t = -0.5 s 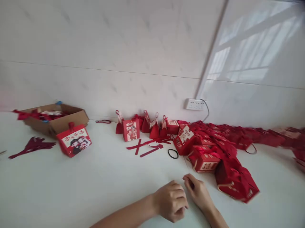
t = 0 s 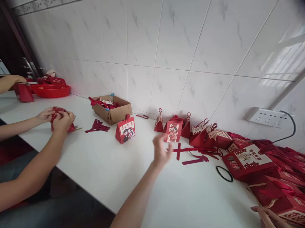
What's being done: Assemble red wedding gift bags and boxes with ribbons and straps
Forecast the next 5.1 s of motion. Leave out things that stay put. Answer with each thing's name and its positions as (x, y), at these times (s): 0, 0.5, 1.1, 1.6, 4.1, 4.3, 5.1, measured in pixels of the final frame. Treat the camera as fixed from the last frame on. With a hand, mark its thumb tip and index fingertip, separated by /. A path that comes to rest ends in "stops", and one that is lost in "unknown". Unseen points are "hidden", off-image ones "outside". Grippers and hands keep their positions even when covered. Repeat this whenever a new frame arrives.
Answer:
red gift bag with cartoon bride and groom and strap loop: (126, 130) (140, 132) (246, 188) (248, 196) (229, 160) (239, 188) (250, 203)
left hand: (168, 145)/(168, 137) (137, 132)/(136, 130) (238, 153)/(228, 141) (243, 146)/(232, 155) (239, 156)/(239, 163) (238, 150)/(237, 163) (241, 150)/(238, 163)

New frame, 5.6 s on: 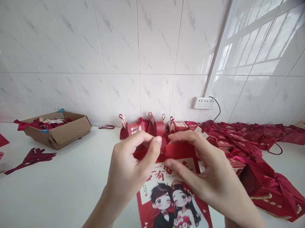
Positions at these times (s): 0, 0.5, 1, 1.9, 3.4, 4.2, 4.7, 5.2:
red gift bag with cartoon bride and groom and strap loop: (171, 189) (173, 191) (178, 194) (184, 193) (186, 172) (171, 186) (180, 167) (175, 197)
left hand: (157, 138)/(156, 156) (171, 155)/(170, 154) (171, 160)/(170, 164) (176, 154)/(178, 156) (172, 147)/(165, 134) (182, 151)/(180, 153) (187, 193)/(186, 176) (174, 214)/(177, 204)
right hand: (169, 159)/(167, 144) (179, 153)/(176, 160) (182, 159)/(178, 163) (189, 158)/(194, 169) (191, 140)/(180, 143) (181, 138)/(178, 134) unknown

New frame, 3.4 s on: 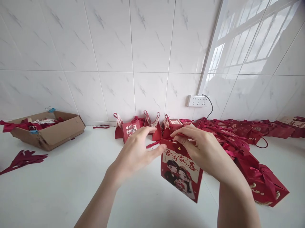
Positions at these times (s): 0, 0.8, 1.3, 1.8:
red gift bag with cartoon bride and groom and strap loop: (180, 168) (165, 182) (174, 164) (169, 193)
left hand: (164, 144)/(158, 131) (172, 147)/(171, 149) (175, 186)/(176, 170) (164, 206)/(167, 197)
right hand: (181, 137)/(172, 140) (172, 134)/(169, 131) unknown

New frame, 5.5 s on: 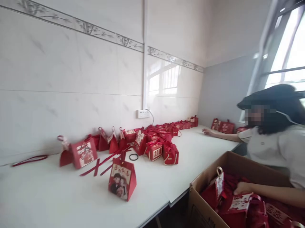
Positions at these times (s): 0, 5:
red gift bag with cartoon bride and groom and strap loop: (122, 179) (133, 182)

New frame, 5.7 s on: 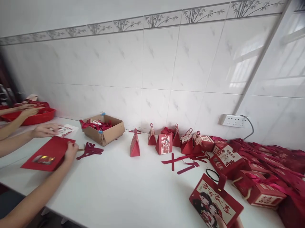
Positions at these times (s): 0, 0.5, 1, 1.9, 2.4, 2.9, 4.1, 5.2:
red gift bag with cartoon bride and groom and strap loop: (212, 200) (212, 198) (238, 214) hidden hidden hidden outside (206, 223)

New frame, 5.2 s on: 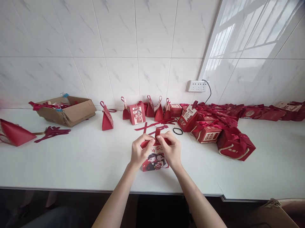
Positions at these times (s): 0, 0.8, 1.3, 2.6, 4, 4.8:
red gift bag with cartoon bride and groom and strap loop: (155, 156) (155, 155) (156, 159) (156, 157) (156, 157) outside
left hand: (154, 139)/(154, 142) (155, 140)/(153, 143) (158, 143)/(156, 139) (156, 138)/(155, 142) (154, 142)/(153, 142) (140, 183)/(128, 175)
right hand: (158, 135)/(156, 139) (160, 140)/(163, 133) (158, 142)/(164, 135) (160, 142)/(161, 142) (160, 141)/(162, 142) (155, 180)/(155, 171)

